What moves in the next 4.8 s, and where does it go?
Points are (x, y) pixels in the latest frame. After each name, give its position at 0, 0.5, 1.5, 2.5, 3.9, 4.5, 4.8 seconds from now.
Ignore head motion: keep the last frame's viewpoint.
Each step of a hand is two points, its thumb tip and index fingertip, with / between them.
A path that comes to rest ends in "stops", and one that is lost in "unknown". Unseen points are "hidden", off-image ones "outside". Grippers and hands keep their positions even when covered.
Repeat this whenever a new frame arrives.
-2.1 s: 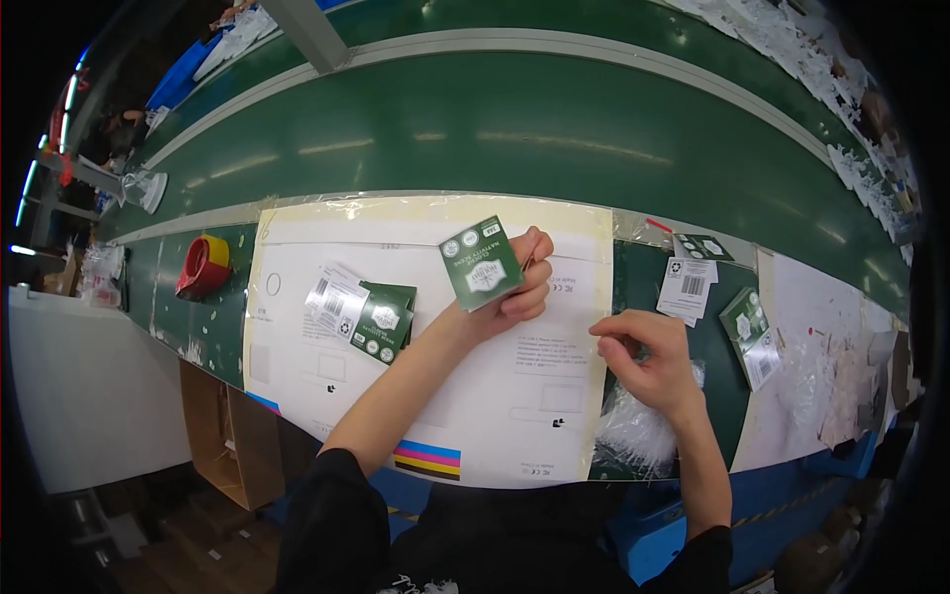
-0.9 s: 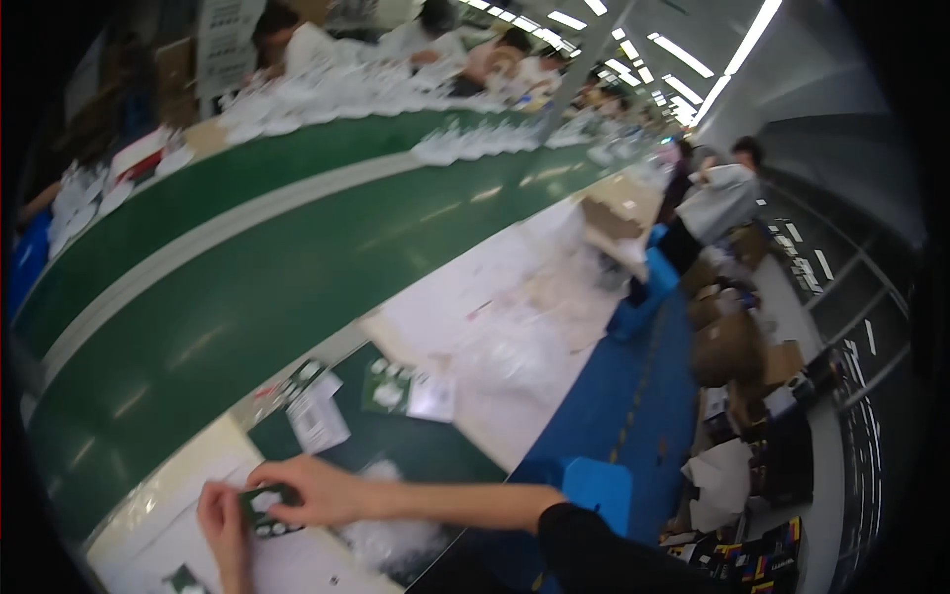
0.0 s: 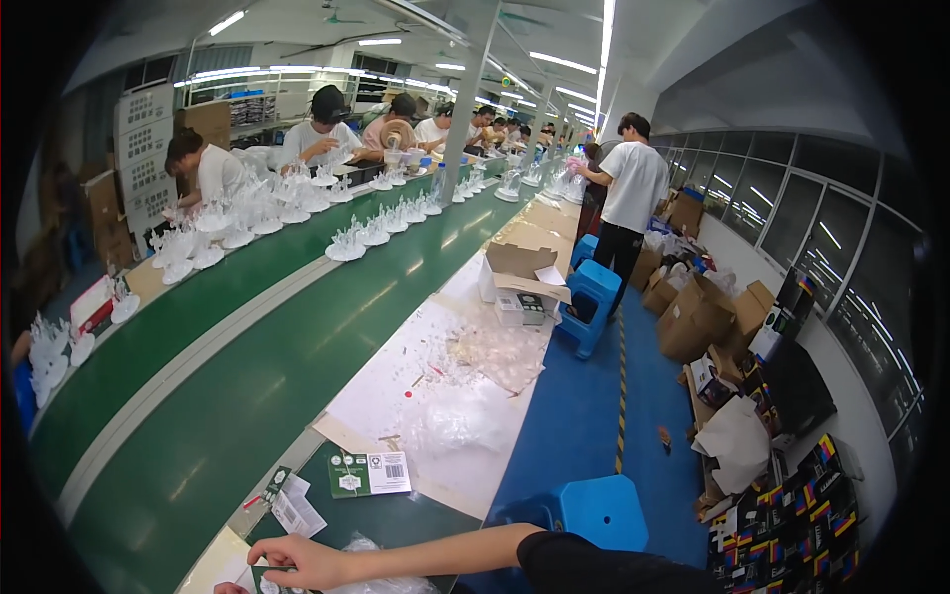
green folded product tag: (272, 581) (253, 565) (260, 579) (260, 570) (260, 553) stops
left hand: (231, 587)/(240, 591) (238, 588)/(234, 580) (237, 589)/(243, 582) (254, 589)/(252, 577) (265, 590)/(264, 577) (257, 589)/(258, 582) (254, 587)/(256, 581)
right hand: (270, 577)/(254, 561) (266, 566)/(248, 549) outside/(255, 572) (268, 583)/(256, 569) (259, 563)/(252, 554) stops

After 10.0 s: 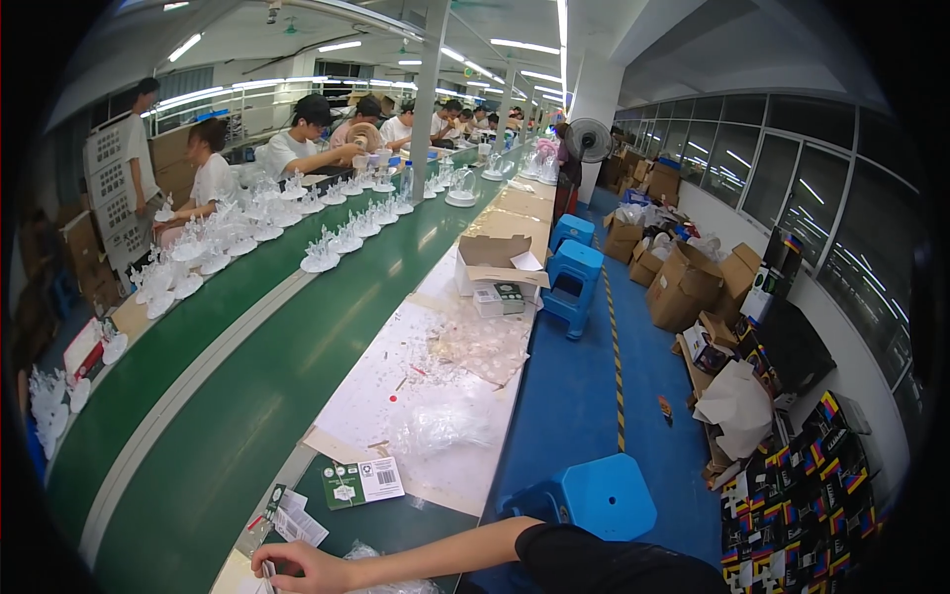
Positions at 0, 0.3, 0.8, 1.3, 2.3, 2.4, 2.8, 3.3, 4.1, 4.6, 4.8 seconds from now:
right hand: (273, 581)/(261, 571) (276, 588)/(266, 580) (277, 587)/(263, 576) (276, 586)/(263, 570) outside/(267, 585) outside/(267, 578) outside/(267, 584) outside/(263, 574) outside/(266, 581) outside/(270, 582) outside/(273, 589)

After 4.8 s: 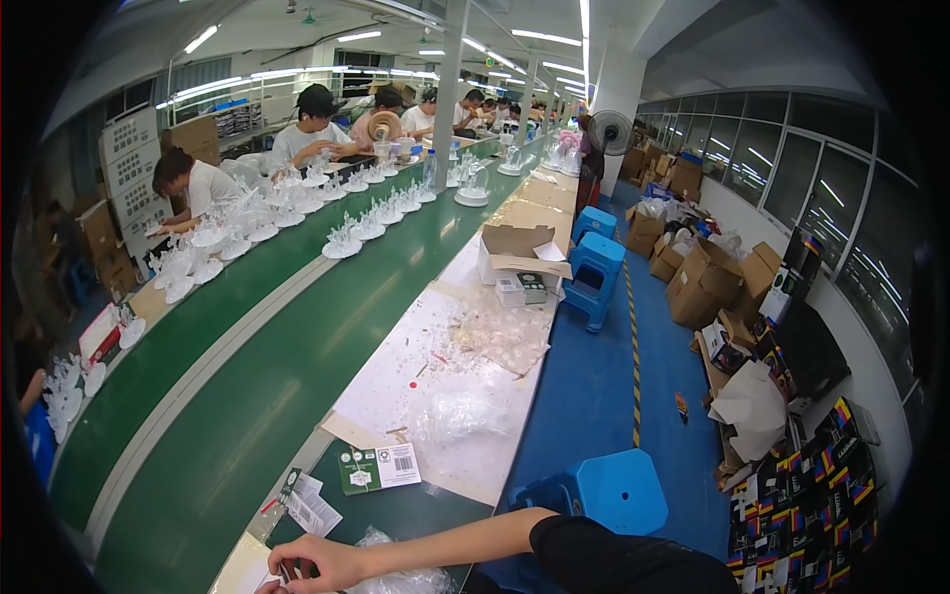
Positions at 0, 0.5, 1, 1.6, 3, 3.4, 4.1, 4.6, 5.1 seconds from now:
left hand: (279, 591)/(278, 584) (276, 591)/(276, 585) (266, 589)/(266, 583) (259, 589)/(259, 582) (276, 588)/(277, 584) (277, 585)/(273, 578) (284, 588)/(288, 587) (270, 589)/(280, 580) (272, 587)/(280, 587)
right hand: (294, 587)/(282, 573) (294, 586)/(279, 567) (291, 578)/(283, 565) (288, 574)/(278, 559) (293, 561)/(277, 554) (297, 575)/(286, 570) (289, 570)/(276, 559) (289, 564)/(274, 550) (292, 577)/(279, 567)

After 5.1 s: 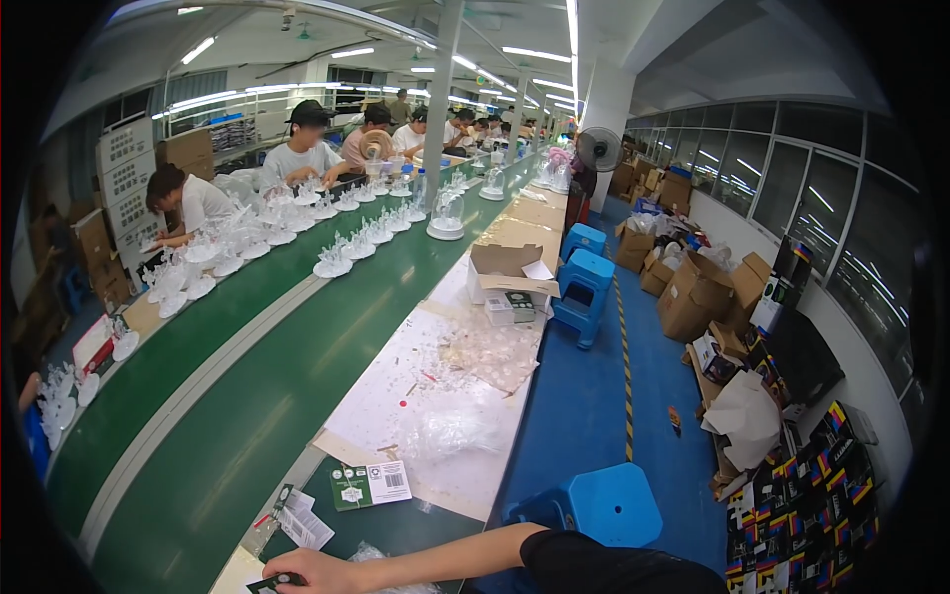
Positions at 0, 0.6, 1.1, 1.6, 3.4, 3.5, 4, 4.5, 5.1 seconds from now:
right hand: (285, 591)/(273, 581) (279, 578)/(271, 567) (277, 572)/(267, 560) (275, 571)/(265, 559) (280, 583)/(271, 575) (280, 582)/(270, 574) (276, 577)/(267, 568) (274, 570)/(264, 559) (275, 568)/(265, 558)

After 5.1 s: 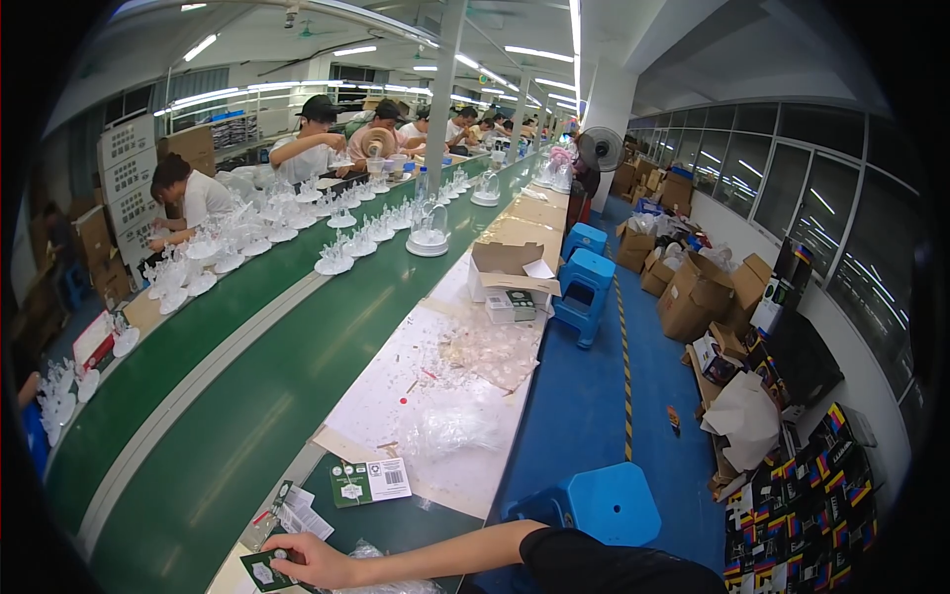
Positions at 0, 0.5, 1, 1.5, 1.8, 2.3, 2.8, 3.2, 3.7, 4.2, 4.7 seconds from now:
green folded product tag: (267, 570) (270, 575) (271, 574) (266, 582) (286, 563) (277, 584) (276, 588) (279, 585) (287, 548) (276, 558) (266, 568)
right hand: (274, 564)/(264, 554) (277, 573)/(268, 564) (278, 580)/(269, 574) (279, 579)/(270, 573) (294, 555)/(281, 542) (286, 579)/(275, 568) (283, 584)/(274, 577) (286, 580)/(276, 570) (291, 552)/(278, 539) (283, 585)/(276, 580) (276, 575)/(268, 568)

